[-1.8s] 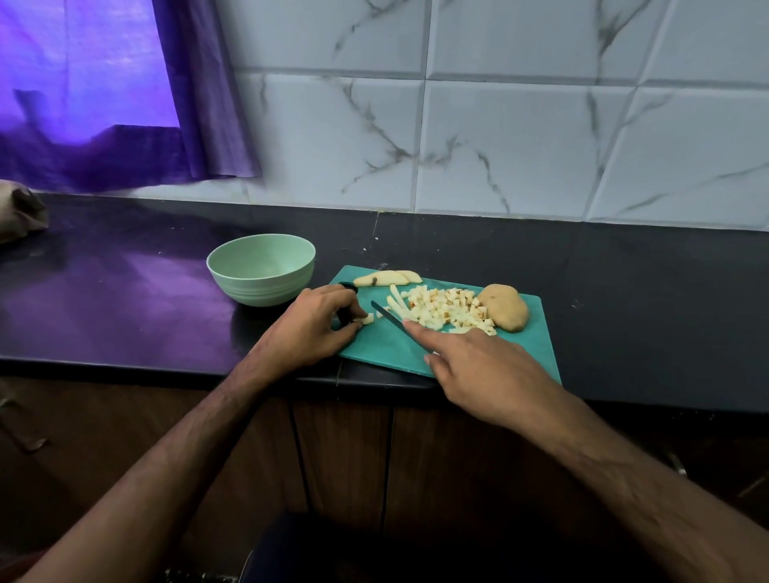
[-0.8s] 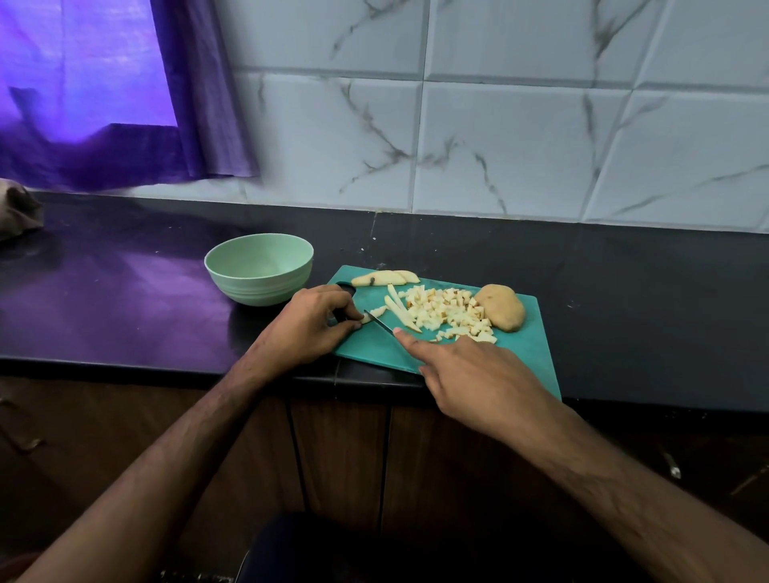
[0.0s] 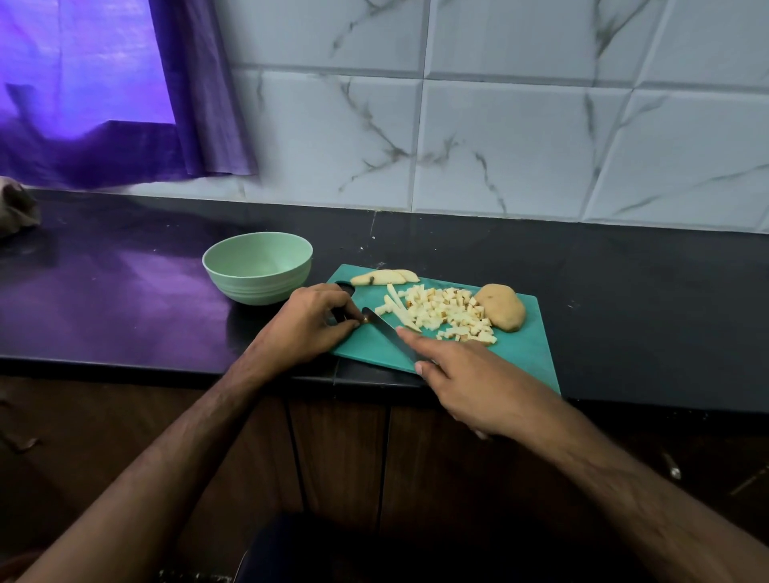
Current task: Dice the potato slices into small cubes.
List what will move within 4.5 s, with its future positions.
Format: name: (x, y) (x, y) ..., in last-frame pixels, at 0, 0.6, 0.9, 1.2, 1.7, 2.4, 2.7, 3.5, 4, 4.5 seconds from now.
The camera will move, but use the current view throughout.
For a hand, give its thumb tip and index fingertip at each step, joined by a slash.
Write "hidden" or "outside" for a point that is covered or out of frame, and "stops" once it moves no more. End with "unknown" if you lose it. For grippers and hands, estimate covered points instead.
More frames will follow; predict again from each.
black-handled kitchen knife: (418, 357) (413, 345) (402, 359) (419, 328) (471, 305) (468, 308) (424, 346) (439, 334) (433, 342) (425, 327)
long potato strip: (400, 314) (400, 314) (400, 314) (400, 314) (400, 314) (378, 282) (336, 285) (369, 314) (360, 317) (360, 316)
left hand: (356, 325)/(360, 321) (350, 321)/(345, 318) (355, 324)/(348, 323) (363, 322)/(350, 320) (369, 292)/(386, 291) (341, 274)/(343, 268) (308, 294)/(302, 291) (351, 326)/(356, 319) (343, 331)/(359, 317) (342, 329)/(359, 318)
right hand: (414, 357)/(391, 317) (412, 343)/(389, 305) (398, 357)/(378, 319) (420, 324)/(398, 288) (471, 300)/(461, 261) (466, 303)/(453, 265) (415, 343)/(385, 312) (433, 333)/(413, 297) (429, 338)/(406, 306) (424, 325)/(403, 291)

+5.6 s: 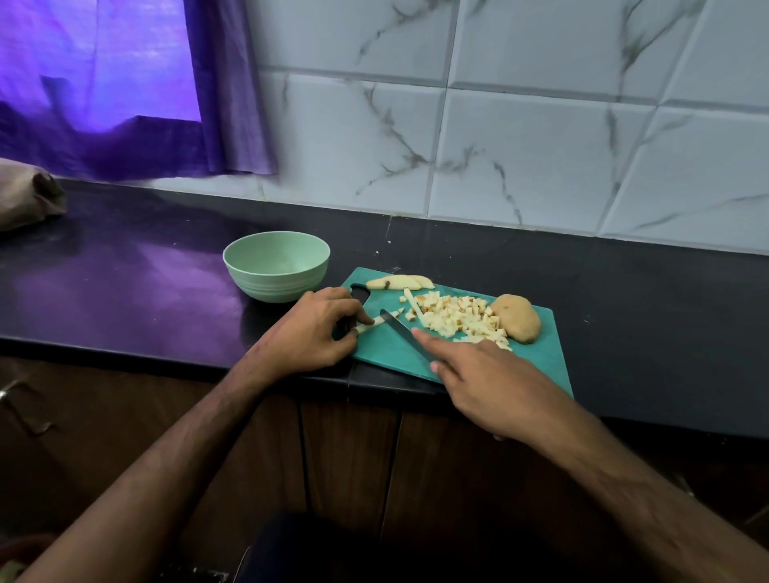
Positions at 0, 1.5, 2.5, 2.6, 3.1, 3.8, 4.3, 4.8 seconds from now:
black-handled kitchen knife: (433, 359) (416, 364) (407, 362) (408, 356) (405, 367) (498, 308) (498, 309) (479, 322)
long potato strip: (415, 305) (415, 305) (415, 305) (415, 305) (415, 305) (415, 305) (419, 303) (392, 265)
left hand: (355, 334)/(370, 325) (356, 332)/(358, 329) (355, 333)/(357, 328) (357, 331)/(357, 322) (362, 330)/(355, 313) (379, 294)/(398, 289) (399, 285)/(411, 288) (354, 270)/(352, 268)
right hand: (430, 352)/(410, 315) (416, 361)/(397, 320) (402, 360)/(385, 320) (403, 351)/(384, 316) (406, 364)/(386, 328) (501, 304)/(492, 263) (502, 302)/(496, 263) (475, 314)/(463, 274)

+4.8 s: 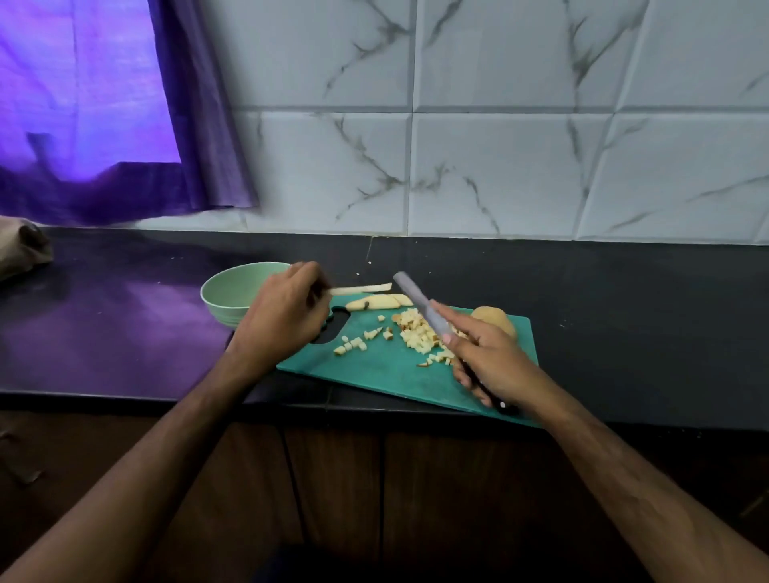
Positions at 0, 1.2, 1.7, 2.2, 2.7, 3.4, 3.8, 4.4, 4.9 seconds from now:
black-handled kitchen knife: (449, 337) (446, 352) (426, 368) (419, 362) (416, 366) (403, 372) (395, 374) (392, 380) (387, 381)
long potato strip: (358, 290) (365, 342) (363, 344) (356, 346) (355, 347) (354, 348) (351, 349) (346, 351) (345, 351)
left hand: (327, 296)/(324, 294) (342, 350)/(346, 340) (342, 353)/(356, 346) (333, 356)/(355, 348) (334, 356)/(355, 346) (335, 358)/(351, 349) (334, 359)/(344, 353) stops
right hand: (444, 329)/(431, 291) (445, 346)/(425, 316) (422, 363)/(403, 331) (417, 359)/(399, 328) (413, 360)/(393, 328) (402, 365)/(383, 333) (392, 369)/(376, 335) (390, 378)/(372, 340) (385, 380)/(367, 343)

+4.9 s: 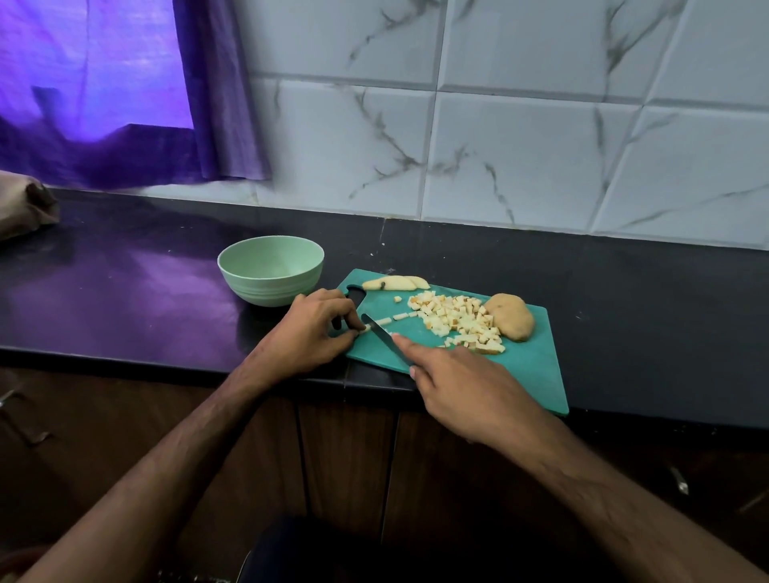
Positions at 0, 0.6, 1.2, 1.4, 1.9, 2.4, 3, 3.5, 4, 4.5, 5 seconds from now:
black-handled kitchen knife: (408, 361) (406, 351) (404, 359) (399, 362) (449, 322) (485, 314) (489, 312) (488, 310) (485, 315) (462, 327) (427, 340)
potato slice: (389, 284) (389, 284) (389, 284) (389, 284) (389, 284) (389, 284) (389, 284) (397, 285) (386, 313) (386, 325) (394, 327)
left hand: (357, 336)/(360, 334) (358, 335)/(356, 332) (358, 335)/(350, 322) (358, 335)/(349, 320) (380, 346)/(371, 310) (408, 335)/(402, 312) (370, 261)/(385, 254) (388, 289)/(396, 274) (382, 317)/(394, 283) (383, 335)/(377, 320) (401, 337)/(378, 327)
right hand: (408, 359)/(389, 321) (405, 347)/(385, 313) (405, 353)/(382, 317) (399, 361)/(380, 323) (450, 313)/(427, 279) (488, 306)/(474, 271) (491, 305)/(477, 269) (490, 305)/(478, 268) (487, 306)/(474, 269) (463, 324)/(443, 287) (423, 335)/(403, 308)

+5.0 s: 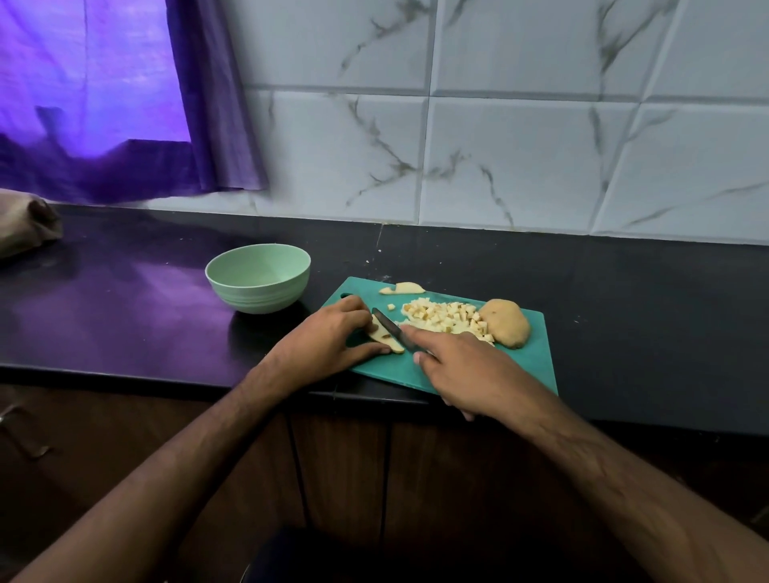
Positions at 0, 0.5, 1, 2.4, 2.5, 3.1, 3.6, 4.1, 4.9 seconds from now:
black-handled kitchen knife: (417, 350) (411, 348) (410, 353) (398, 352) (393, 346) (428, 376) (439, 357) (441, 375) (424, 355)
left hand: (391, 347)/(370, 336) (385, 342)/(374, 333) (389, 339)/(373, 334) (377, 341)/(369, 337) (377, 341)/(372, 337) (380, 343)/(366, 332) (371, 339)/(373, 328) (371, 345)/(375, 337) (372, 346)/(375, 334)
right hand: (412, 345)/(392, 317) (411, 339)/(389, 313) (409, 355)/(390, 320) (397, 348)/(379, 315) (390, 339)/(372, 310) (432, 385)/(411, 336) (436, 355)/(415, 322) (437, 373)/(415, 335) (422, 353)/(402, 319)

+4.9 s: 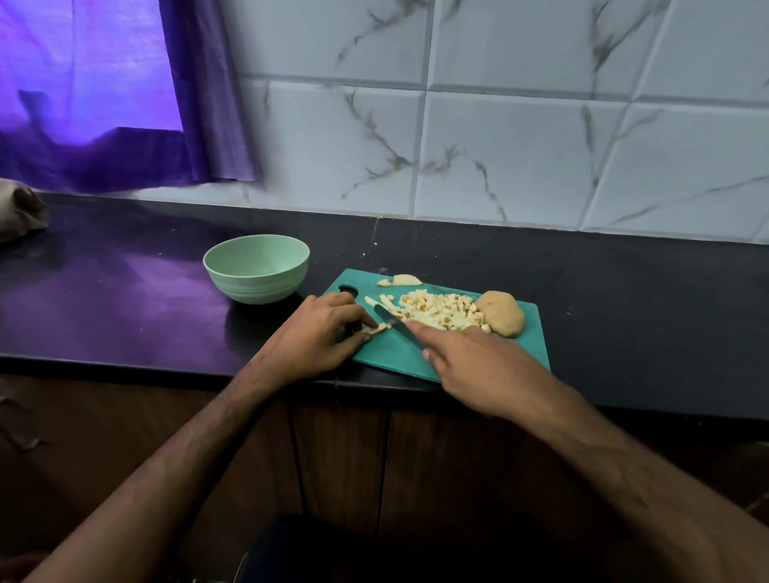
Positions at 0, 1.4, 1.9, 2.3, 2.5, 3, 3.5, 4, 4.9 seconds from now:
black-handled kitchen knife: (424, 344) (415, 346) (401, 353) (397, 363) (399, 354) (398, 356) (435, 354) (417, 362) (434, 347)
potato slice: (375, 329) (371, 332) (367, 334) (363, 334) (360, 335) (361, 334) (372, 331) hidden hidden
left hand: (372, 336)/(375, 324) (358, 340)/(360, 334) (357, 339)/(361, 335) (360, 339)/(354, 311) (360, 338)/(352, 311) (360, 338)/(356, 312) (348, 300)/(365, 295) (362, 309)/(379, 302) (348, 325)/(371, 312)
right hand: (423, 341)/(403, 309) (418, 341)/(399, 302) (402, 348)/(385, 313) (399, 365)/(383, 321) (399, 347)/(380, 314) (397, 351)/(374, 321) (433, 353)/(405, 315) (415, 358)/(398, 321) (431, 341)/(415, 306)

